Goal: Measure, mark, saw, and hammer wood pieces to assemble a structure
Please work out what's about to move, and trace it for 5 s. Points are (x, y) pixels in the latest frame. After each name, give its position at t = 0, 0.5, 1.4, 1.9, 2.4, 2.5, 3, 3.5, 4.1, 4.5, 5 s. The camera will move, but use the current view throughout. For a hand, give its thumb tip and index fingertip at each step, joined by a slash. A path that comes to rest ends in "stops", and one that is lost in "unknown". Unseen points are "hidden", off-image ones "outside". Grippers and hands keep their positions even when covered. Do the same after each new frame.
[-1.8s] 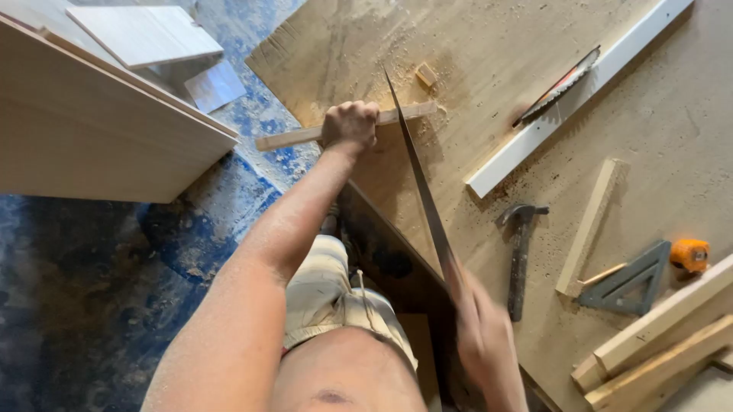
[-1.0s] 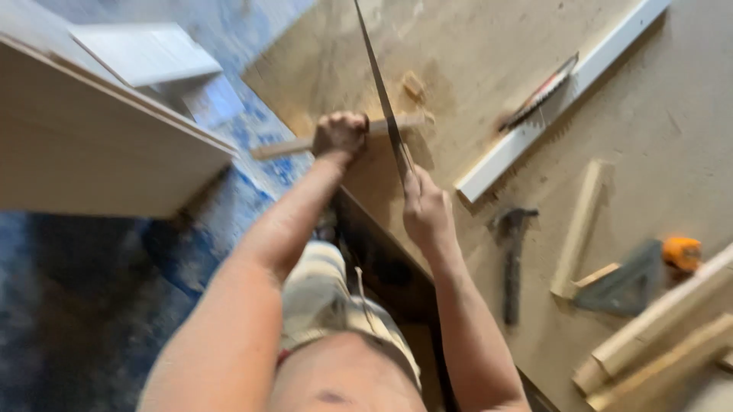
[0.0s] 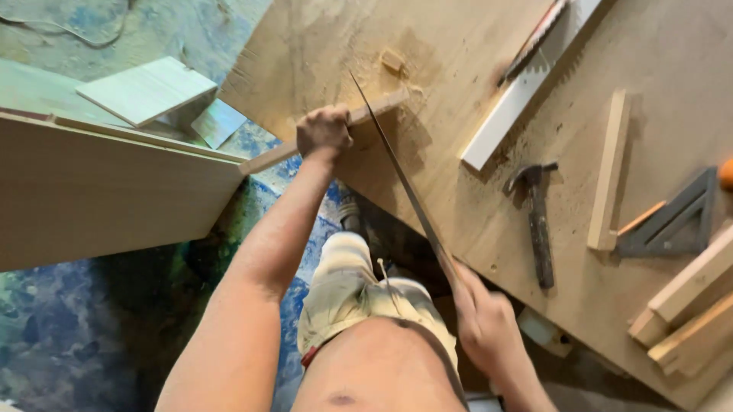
hand saw: (421, 215) (423, 237) (438, 99) (426, 103) stops
notched wooden board: (324, 133) (322, 131) (311, 139) (270, 91) (272, 90) (272, 90) (268, 84) (263, 86) (259, 97) (287, 79) (246, 51)
small wooden offcut: hidden hidden (372, 96) (340, 83) (309, 70) (308, 69) (315, 66) (320, 71) (327, 77) (332, 82) (573, 253)
left hand: (341, 124)/(343, 127) (336, 134)/(342, 129) (338, 139)/(331, 135) (292, 91)/(290, 83) (296, 103)/(292, 79) (298, 103)/(291, 78) (311, 62)/(300, 76) (312, 60)/(303, 72) (302, 105)/(303, 70) (283, 110)/(303, 75) (286, 74)/(277, 20)
right hand: (460, 285)/(446, 257) (456, 302)/(452, 271) (436, 171)/(452, 151) (369, 94)/(356, 82) (317, 62)/(323, 62) (315, 59)/(319, 61) (320, 62)/(318, 64) (319, 76)/(323, 64) (312, 83)/(318, 73) (334, 89)/(339, 86) (567, 254)/(576, 261)

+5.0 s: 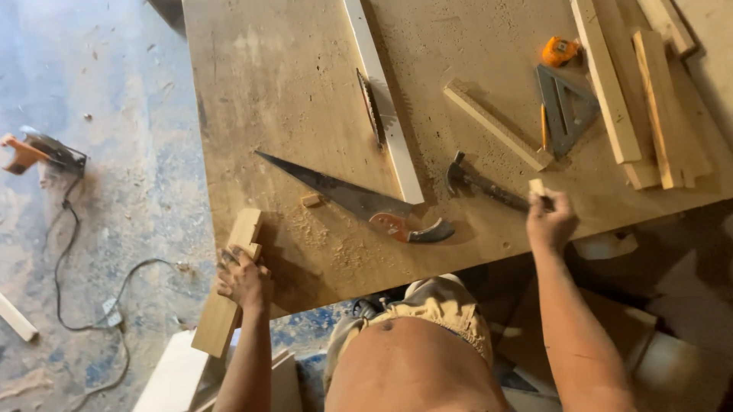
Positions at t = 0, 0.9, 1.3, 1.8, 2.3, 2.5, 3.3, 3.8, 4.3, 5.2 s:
hand saw: (355, 200) (355, 200) (351, 204) (425, 130) (503, 92) stops
notched wooden board: (229, 282) (253, 281) stops
small wooden offcut: (537, 188) (568, 189) stops
claw hammer: (490, 189) (494, 191) (505, 165) (625, 87) stops
yellow pencil: (544, 127) (544, 127) (544, 127) (544, 127) (616, 152) (593, 166) (377, 182) (384, 164) (379, 161) (351, 61)
left hand: (263, 269)/(232, 247) (412, 214)/(365, 217) (403, 236)/(367, 242) (459, 179)/(447, 170) (540, 122)/(518, 128) (538, 148)/(537, 110) (379, 154)/(377, 149) (385, 144)/(382, 136) (382, 142)/(382, 135) (358, 52)/(358, 59)
right hand: (535, 192)/(544, 190) (519, 217)/(526, 194) (534, 187)/(540, 177) (586, 105)/(593, 106) (623, 141)/(615, 133) (603, 163)/(588, 162) (401, 159)/(401, 142) (399, 154)/(402, 138) (398, 151)/(400, 137) (402, 155)/(406, 143)

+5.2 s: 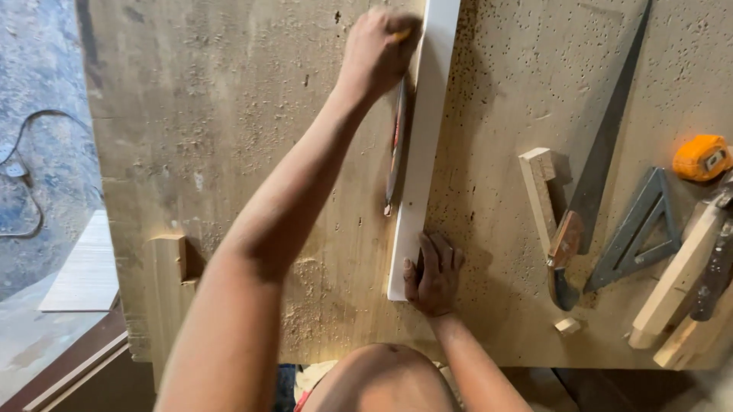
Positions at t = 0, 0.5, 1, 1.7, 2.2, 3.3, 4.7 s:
claw hammer: (718, 261) (718, 261) (718, 261) (718, 261) (718, 261) outside (455, 293)
yellow pencil: (399, 35) (404, 4) hidden hidden (262, 170) (277, 193) (277, 193)
long white wooden strip: (428, 114) (428, 114) (428, 114) (428, 114) (428, 114) (428, 75) (444, 82)
left hand: (417, 27)/(413, 39) outside/(426, 8) unknown
right hand: (409, 261)/(422, 236) (410, 258)/(423, 235) (412, 265)/(423, 236) (410, 265)/(423, 240) (486, 314)/(508, 305) outside (447, 260)/(442, 274)

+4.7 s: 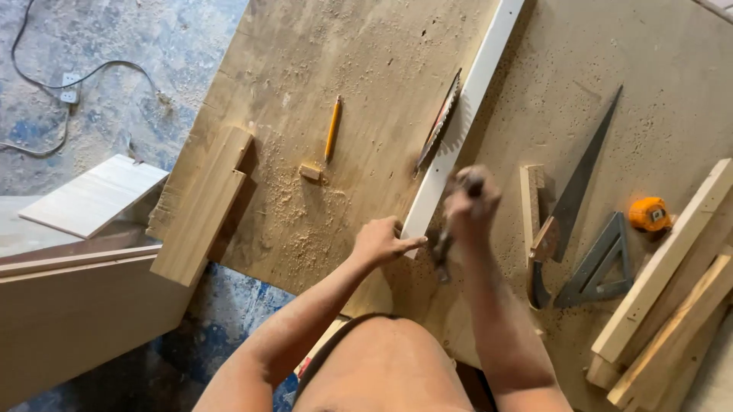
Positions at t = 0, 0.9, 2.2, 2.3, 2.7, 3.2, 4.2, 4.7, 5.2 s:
claw hammer: (452, 229) (486, 196) outside outside outside outside (537, 0) outside outside
long white wooden strip: (467, 114) (474, 102) (464, 119) (463, 115) (468, 108) (472, 112) (373, 111) (382, 99) (391, 97)
left hand: (426, 243)/(401, 240) (426, 235)/(408, 243) (429, 242)/(418, 248) (432, 240)/(421, 246) (432, 233)/(414, 238) (437, 226)/(424, 231) (363, 255)/(359, 245) (366, 247)/(363, 238) (370, 242)/(370, 239)
right hand: (458, 183)/(452, 189) (484, 173)/(486, 194) outside outside outside outside outside outside outside/(588, 17)

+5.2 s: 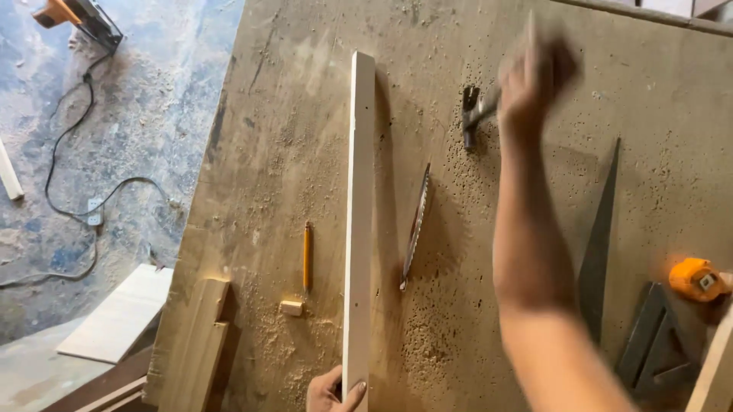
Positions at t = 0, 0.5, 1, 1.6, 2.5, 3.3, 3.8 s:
claw hammer: (490, 105) (545, 211) outside outside outside outside outside
long white wooden strip: (360, 217) (349, 233) (331, 339) (347, 294) (321, 389) (321, 398) (323, 399)
left hand: (364, 385)/(366, 374) (338, 402)/(328, 399) outside (340, 393)/(302, 371) outside outside outside
right hand: (558, 107)/(544, 138) (645, 203)/(633, 234) outside outside outside outside outside

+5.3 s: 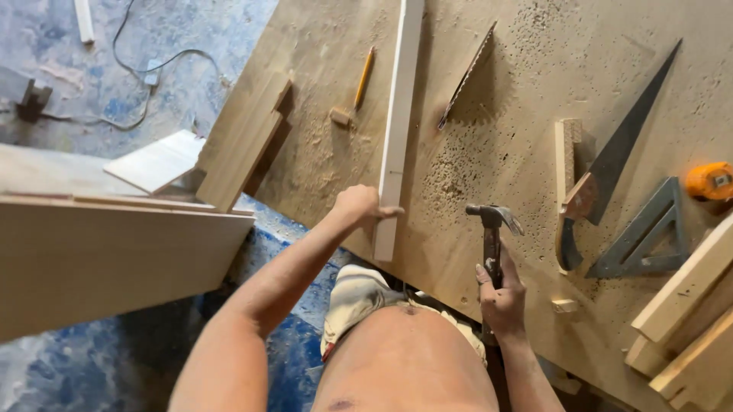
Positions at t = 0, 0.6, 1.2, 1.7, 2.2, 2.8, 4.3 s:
claw hammer: (491, 246) (477, 128) outside outside (431, 47) (473, 235) (473, 235)
long white wooden strip: (400, 109) (397, 71) (400, 63) (397, 68) (400, 70) (402, 77) (478, 97)
left hand: (403, 213)/(372, 210) (397, 8)/outside outside outside outside (387, 178)/(372, 138) (447, 198)/(440, 141)
right hand: (482, 267)/(498, 240) (456, 133)/(469, 118) outside outside (432, 59)/(443, 25) (531, 272)/(536, 269) (492, 211)/(498, 205)

